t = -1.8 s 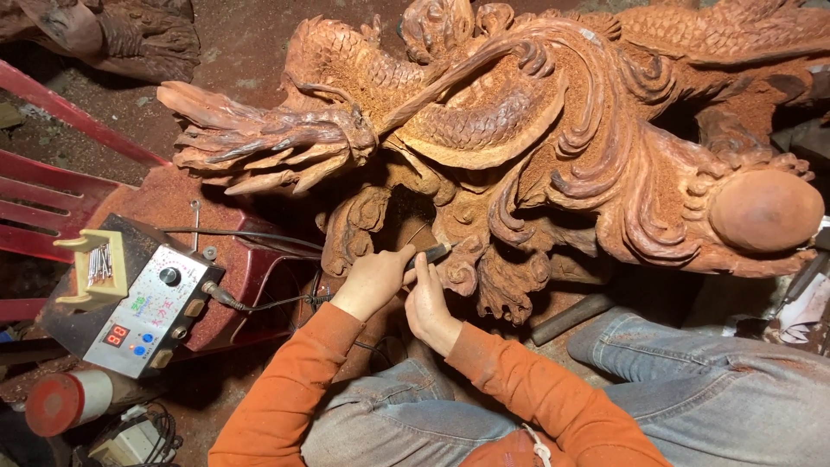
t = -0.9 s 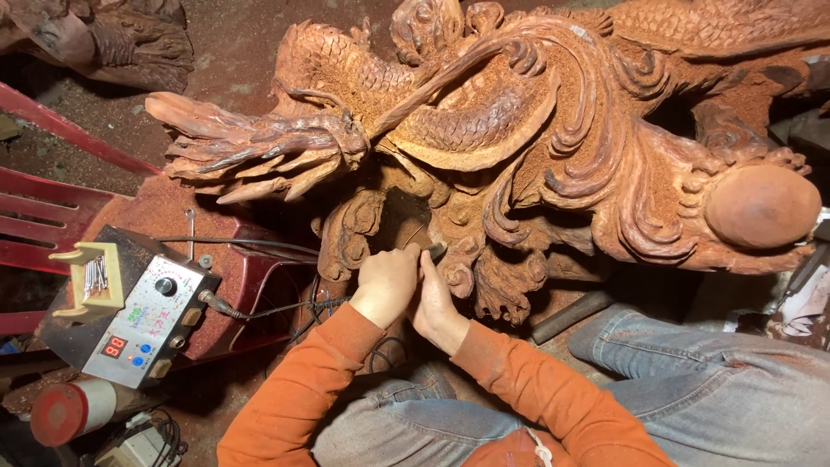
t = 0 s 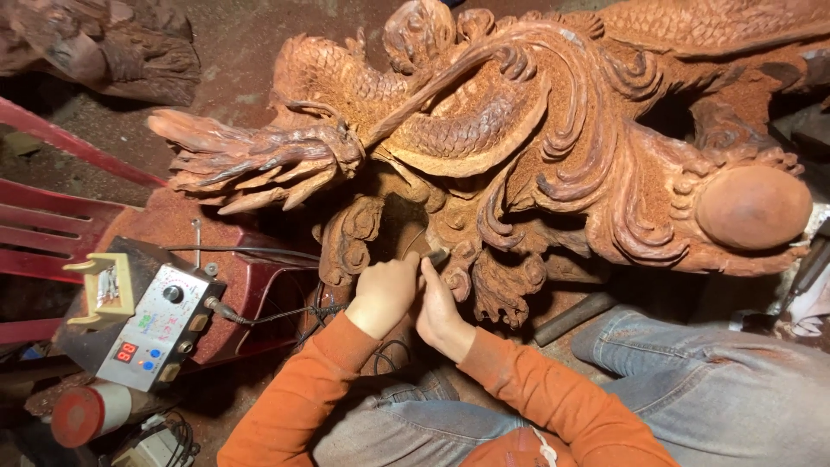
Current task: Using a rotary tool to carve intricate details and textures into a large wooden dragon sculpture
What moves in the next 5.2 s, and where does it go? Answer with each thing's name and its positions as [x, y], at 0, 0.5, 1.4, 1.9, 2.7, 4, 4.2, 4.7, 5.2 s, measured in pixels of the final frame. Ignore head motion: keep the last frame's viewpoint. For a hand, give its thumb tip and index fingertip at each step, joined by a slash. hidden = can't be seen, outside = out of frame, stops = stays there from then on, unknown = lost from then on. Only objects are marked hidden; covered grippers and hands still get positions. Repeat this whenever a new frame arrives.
black rotary carving handpiece: [425, 263] [383, 304] [396, 315] [493, 291] [510, 283] [510, 286] [510, 286] [516, 290] [521, 290]
left hand: [407, 273]/[407, 276] [378, 323]/[368, 309] [402, 340]/[383, 308] [515, 309]/[470, 284] [528, 295]/[485, 271] [527, 293]/[491, 275] [528, 293]/[491, 278] [527, 289]/[494, 278] [533, 290]/[508, 269]
right hand: [428, 257]/[416, 262] [386, 282]/[378, 295] [384, 296]/[397, 316] [465, 278]/[473, 287] [468, 258]/[492, 277] [462, 261]/[487, 277] [462, 264]/[488, 276] [462, 264]/[490, 280] [471, 262]/[499, 279]

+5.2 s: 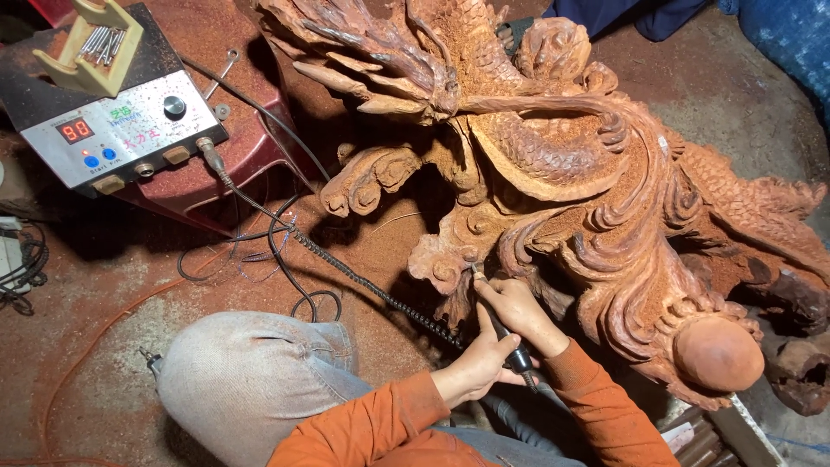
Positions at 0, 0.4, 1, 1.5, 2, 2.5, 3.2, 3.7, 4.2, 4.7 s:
black rotary carving handpiece: [502, 330] [497, 322] [494, 326] [492, 324] [488, 320] [458, 310] [440, 327] [388, 325] [370, 312] [379, 250]
left hand: [516, 336]/[492, 304] [507, 340]/[471, 302] [509, 343]/[470, 294] [506, 327]/[470, 290] [504, 333]/[475, 285] [463, 324]/[455, 284] [449, 339]/[449, 305] [382, 347]/[395, 307] [362, 334]/[375, 308] [378, 268]/[385, 235]
right hand: [478, 283]/[488, 310] [477, 280]/[484, 305] [480, 279]/[483, 307] [476, 271]/[478, 299] [481, 272]/[477, 303] [467, 279]/[455, 305] [446, 291]/[439, 320] [409, 311]/[393, 324] [387, 302]/[373, 315] [394, 240]/[382, 242]

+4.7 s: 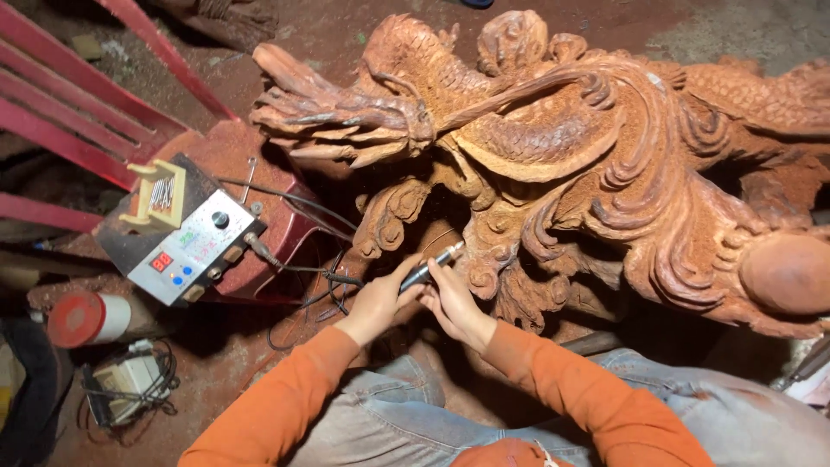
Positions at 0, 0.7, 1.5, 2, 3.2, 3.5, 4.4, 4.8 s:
black rotary carving handpiece: [420, 274] [431, 238] [427, 245] [424, 258] [423, 256] [424, 260] [429, 253] [431, 258]
left hand: [420, 289]/[421, 259] [424, 252]/[436, 226] [421, 258]/[432, 234] [423, 267]/[436, 244] [422, 272]/[431, 248] [420, 271]/[430, 249] [426, 264]/[437, 240] [430, 269]/[441, 247]
right hand: [430, 260]/[424, 266] [439, 232]/[434, 237] [437, 238]/[431, 241] [439, 249]/[430, 251] [429, 253]/[427, 253] [431, 253]/[429, 252] [435, 248]/[427, 247] [442, 251]/[435, 253]

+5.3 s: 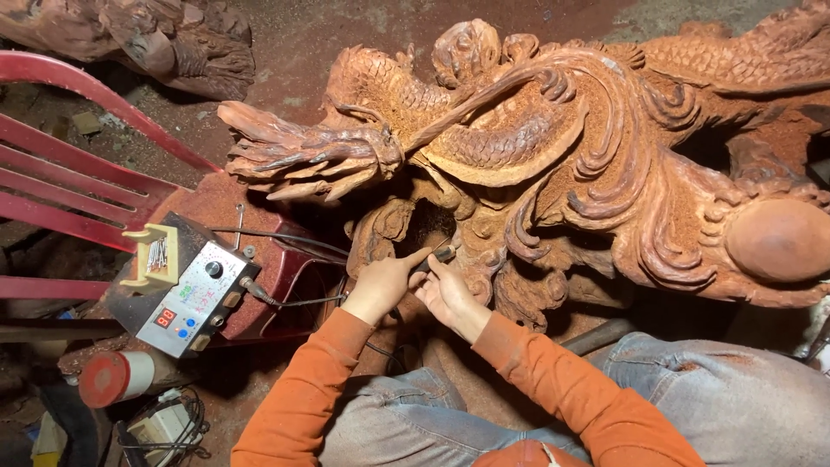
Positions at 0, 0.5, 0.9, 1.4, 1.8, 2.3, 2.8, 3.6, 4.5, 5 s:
black rotary carving handpiece: [423, 263] [419, 278] [399, 298] [416, 290] [419, 295] stops
left hand: [421, 276]/[427, 251] [421, 295]/[422, 259] [400, 320]/[390, 281] [411, 317]/[405, 282] [413, 320]/[410, 281] [418, 322]/[416, 282] [418, 324]/[419, 286] [418, 327]/[416, 293] [411, 319]/[415, 290] [409, 319]/[412, 292]
right hand: [432, 255]/[426, 259] [429, 264]/[433, 273] [408, 285]/[399, 295] [423, 279]/[414, 287] [423, 280]/[410, 284] [428, 279]/[416, 283] [428, 280]/[418, 287] [426, 282]/[416, 290] [426, 277]/[412, 294] [423, 280]/[408, 293]

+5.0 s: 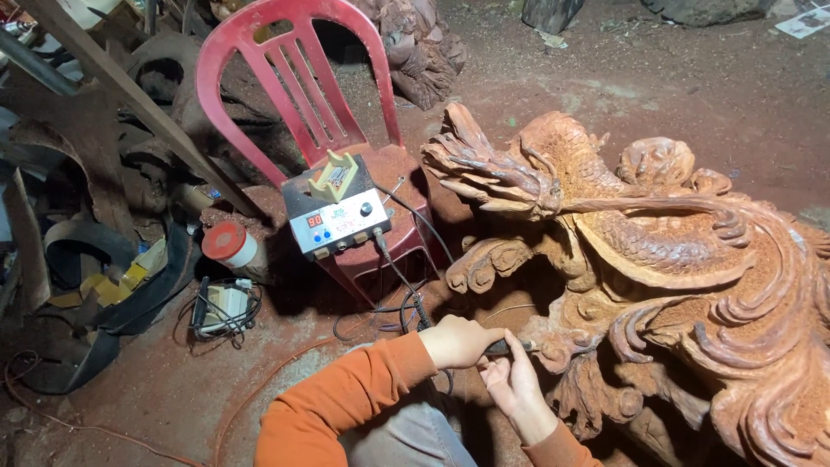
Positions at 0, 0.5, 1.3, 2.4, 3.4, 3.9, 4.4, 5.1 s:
black rotary carving handpiece: [498, 348] [501, 346] [500, 348] [483, 345] [536, 310] [545, 303] [531, 292] [531, 287]
left hand: [483, 358]/[496, 338] [483, 356]/[496, 339] [483, 365]/[500, 334] [480, 361]/[486, 329] [523, 322]/[539, 298] [537, 313]/[548, 295] [534, 301]/[543, 283] [537, 296]/[542, 279]
right hand: [507, 335]/[485, 338] [507, 334]/[484, 339] [509, 336]/[488, 340] [495, 338]/[485, 343] [545, 304]/[529, 316] [558, 299]/[541, 307] [543, 289]/[529, 295] [544, 285]/[527, 288]

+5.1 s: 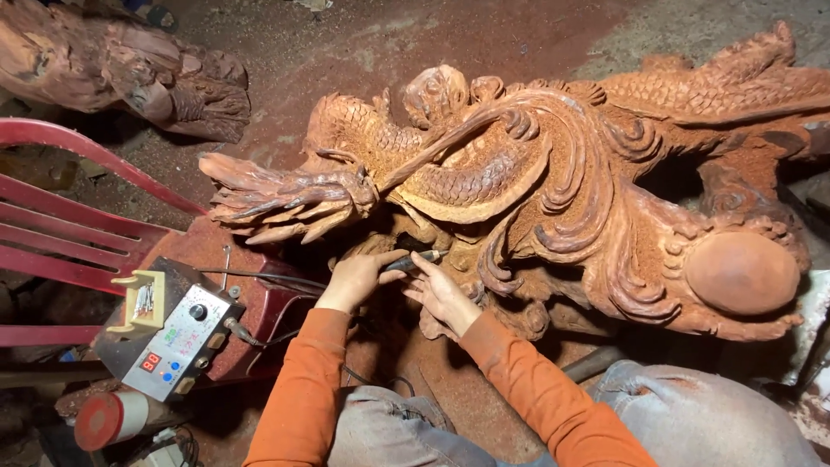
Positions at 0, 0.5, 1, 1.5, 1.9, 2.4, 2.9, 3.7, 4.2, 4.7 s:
black rotary carving handpiece: [403, 263] [403, 262] [399, 266] [397, 258] [395, 260] [396, 258] [393, 267] [377, 280] [392, 282] [435, 294]
left hand: [404, 275]/[404, 252] [404, 275]/[404, 252] [399, 276]/[400, 256] [394, 269]/[397, 246] [386, 273]/[389, 250] [387, 271]/[391, 247] [391, 282]/[393, 254] [380, 296]/[376, 265] [395, 299]/[388, 271] [429, 294]/[422, 278]
right hand: [414, 253]/[409, 260] [414, 250]/[413, 259] [410, 254]/[405, 262] [406, 249]/[404, 255] [405, 250]/[394, 257] [407, 250]/[397, 255] [404, 256]/[403, 265] [385, 263]/[391, 276] [387, 268]/[399, 282] [415, 279]/[440, 292]

